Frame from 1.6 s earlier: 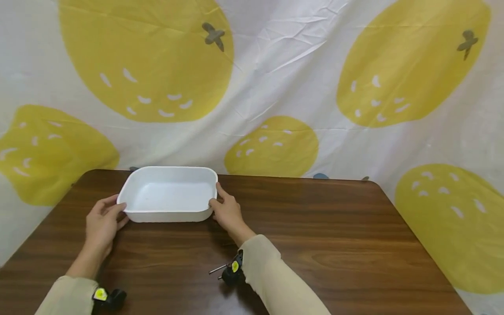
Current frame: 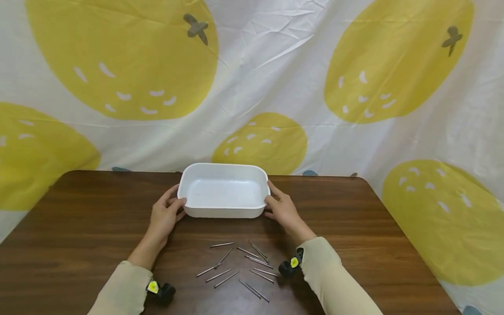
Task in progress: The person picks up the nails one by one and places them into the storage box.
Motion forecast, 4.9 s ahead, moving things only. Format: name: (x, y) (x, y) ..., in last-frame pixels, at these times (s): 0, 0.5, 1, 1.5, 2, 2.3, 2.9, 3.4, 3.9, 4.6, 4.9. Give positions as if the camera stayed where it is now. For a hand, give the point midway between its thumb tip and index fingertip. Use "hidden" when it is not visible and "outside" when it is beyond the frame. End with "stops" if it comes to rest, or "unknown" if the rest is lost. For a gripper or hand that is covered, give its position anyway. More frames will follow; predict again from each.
white plastic storage box: (224, 190) (236, 189) stops
left hand: (189, 188) (202, 188) stops
right hand: (270, 188) (280, 187) (280, 186) (283, 187) (274, 206) (267, 218) (264, 240) stops

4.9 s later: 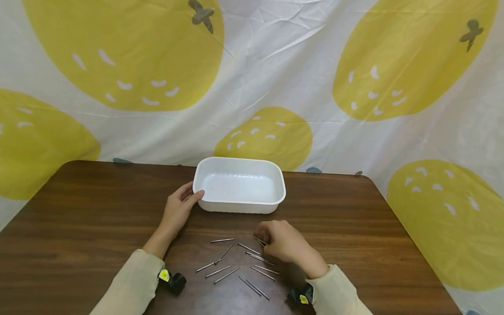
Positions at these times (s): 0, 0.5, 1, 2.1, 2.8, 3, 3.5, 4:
steel nail: (261, 241) (260, 235) (263, 228) (264, 203) (257, 188) (256, 184) (253, 180) (249, 179)
right hand: (264, 237) (267, 235) (265, 226) (265, 202) (259, 188) (258, 184) (254, 178) (252, 179)

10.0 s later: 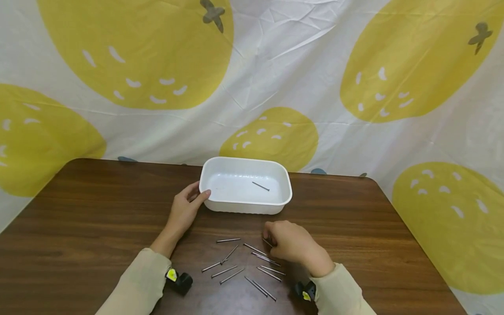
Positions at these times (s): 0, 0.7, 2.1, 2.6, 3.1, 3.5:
steel nail: (269, 244) (269, 242) (267, 229) (261, 217) (261, 203) (259, 190)
right hand: (273, 241) (273, 240) (273, 225) (267, 214) (265, 201) (263, 189)

